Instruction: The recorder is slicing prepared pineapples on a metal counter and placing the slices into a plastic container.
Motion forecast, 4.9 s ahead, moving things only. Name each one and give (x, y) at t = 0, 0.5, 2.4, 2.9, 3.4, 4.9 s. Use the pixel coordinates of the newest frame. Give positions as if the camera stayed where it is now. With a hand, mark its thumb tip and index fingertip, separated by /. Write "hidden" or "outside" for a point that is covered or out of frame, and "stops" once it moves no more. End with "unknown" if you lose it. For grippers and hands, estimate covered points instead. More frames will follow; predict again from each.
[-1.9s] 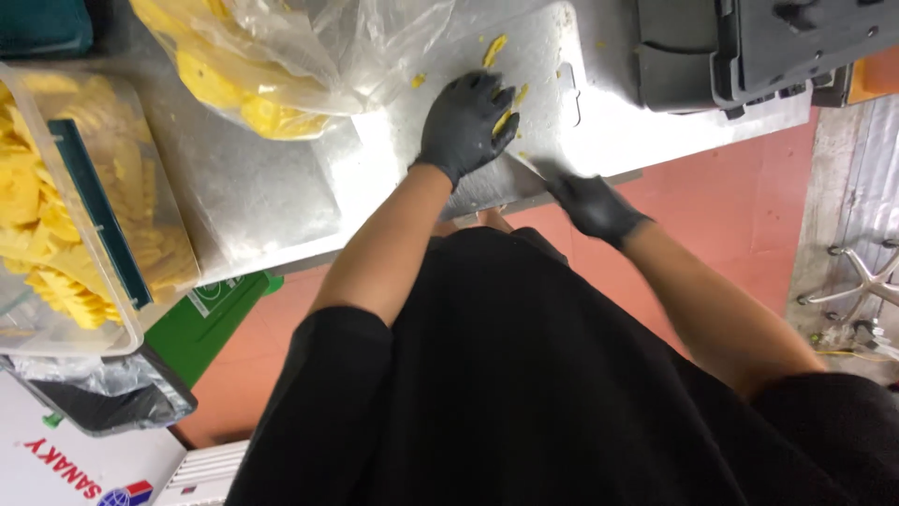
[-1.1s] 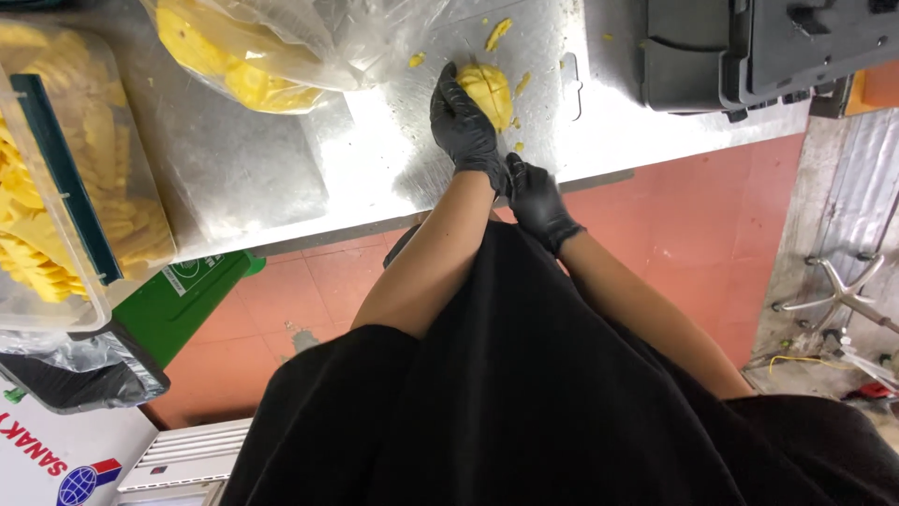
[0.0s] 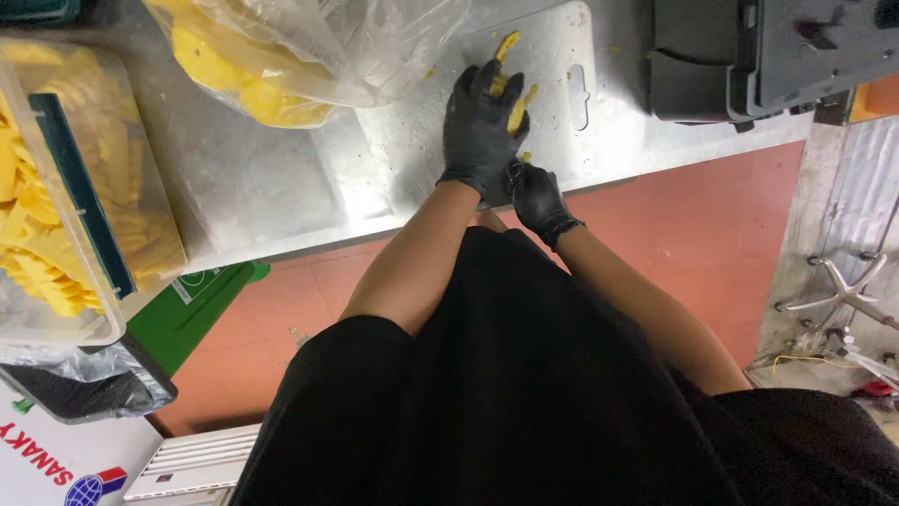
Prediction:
kitchen knife: (511, 152) (526, 114) (621, 86) (546, 130) (499, 151) (505, 159)
peeled pineapple: (503, 103) (479, 84) hidden hidden hidden hidden
peeled pineapple: hidden hidden hidden (463, 113) (469, 103) (481, 126)
left hand: (524, 117)/(522, 73) (456, 71)/(442, 73) unknown
right hand: (516, 166)/(513, 181) (534, 163)/(523, 194) (611, 147)/(579, 184) (567, 164)/(561, 200) (515, 180)/(515, 194) (507, 171)/(519, 195)

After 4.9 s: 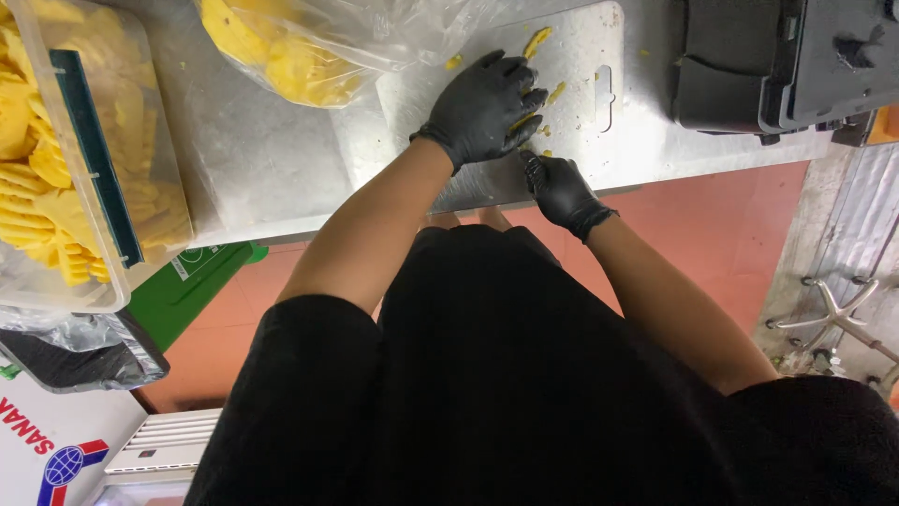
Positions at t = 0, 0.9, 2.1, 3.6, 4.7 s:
kitchen knife: (524, 149) (540, 132) (508, 139) (505, 110) outside
peeled pineapple: (506, 112) (489, 100) (494, 108) (483, 92) outside
left hand: (536, 123)/(539, 95) (478, 79)/(476, 64) (453, 89)/(445, 68) (448, 79)/(423, 68) outside
right hand: (525, 161)/(534, 187) (555, 171)/(546, 197) (528, 173)/(520, 198) (513, 144)/(493, 179) outside

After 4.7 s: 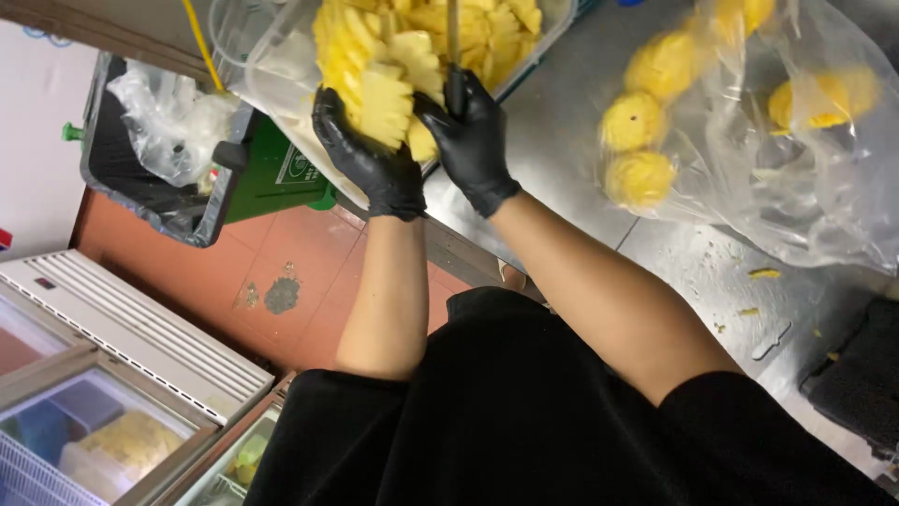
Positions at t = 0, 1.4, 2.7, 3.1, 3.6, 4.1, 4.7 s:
kitchen knife: (454, 42) (781, 165) outside (870, 356) (774, 324) (720, 322) (706, 345)
peeled pineapple: (379, 87) (437, 83) (390, 68) stops
peeled pineapple: (823, 98) (823, 98) (782, 101) outside (826, 336) (775, 313) (781, 318)
left hand: (341, 102)/(338, 80) (450, 36)/outside (770, 72)/(761, 49) (843, 250)/(855, 179) (743, 318)/(759, 265) (745, 294)/(702, 255) (741, 289)/(705, 254)
right hand: (429, 103)/(441, 79) (705, 230)/(698, 237) outside/(865, 404) (848, 379)/(811, 367) (767, 367)/(740, 371) (722, 351)/(703, 349) (714, 381)/(698, 390)

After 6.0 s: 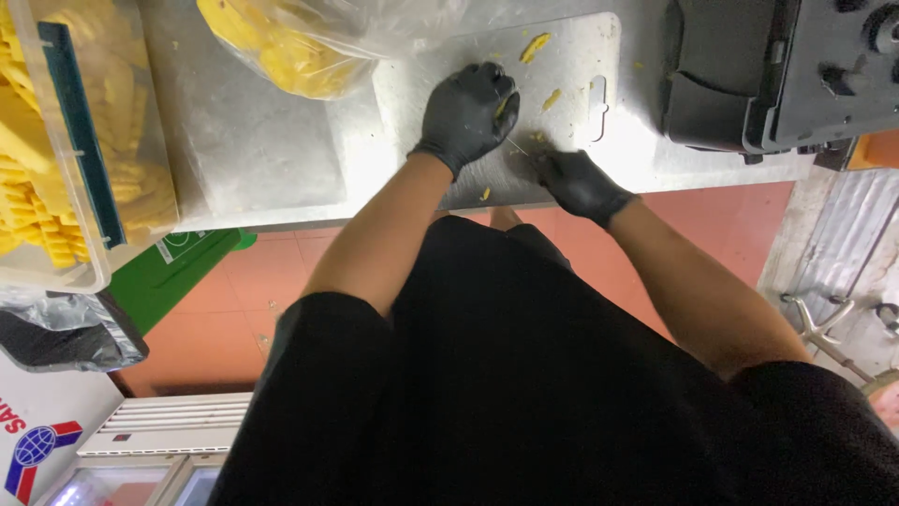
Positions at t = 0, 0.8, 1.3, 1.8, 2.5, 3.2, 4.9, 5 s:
kitchen knife: (517, 148) (526, 141) (510, 155) (510, 157) (566, 130) (504, 106) (652, 185) (659, 169)
peeled pineapple: (487, 104) (498, 111) (499, 112) (504, 112) (482, 94) (13, 212) (50, 214) (50, 214)
left hand: (519, 107)/(511, 96) (472, 90)/(475, 76) (468, 94)/(470, 73) (488, 91)/(466, 60) (454, 74)/(445, 63) outside outside outside
right hand: (541, 165)/(545, 177) (543, 183)/(530, 188) (524, 172)/(517, 185) (522, 176)/(519, 187) (568, 190)/(556, 196) (516, 153)/(513, 184) (631, 237)/(603, 258) (636, 229)/(605, 250)

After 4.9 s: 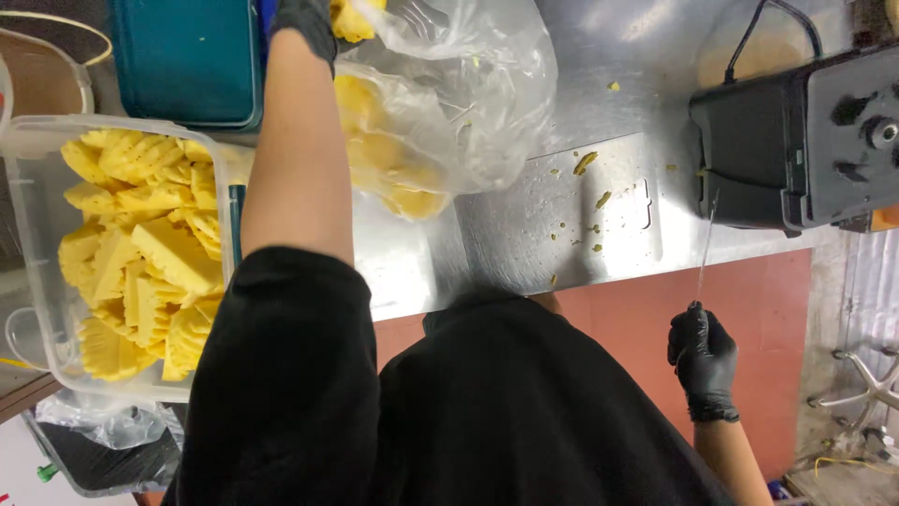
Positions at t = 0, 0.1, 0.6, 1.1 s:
kitchen knife: (705, 260) (710, 247) (635, 240) (571, 234)
peeled pineapple: (351, 14) (327, 20) (533, 227) (538, 223)
left hand: outside outside (559, 256)/(512, 203) (539, 229)/(508, 197)
right hand: (698, 305)/(675, 326) (702, 298)/(676, 318) (620, 270)/(611, 285) (597, 271)/(584, 278)

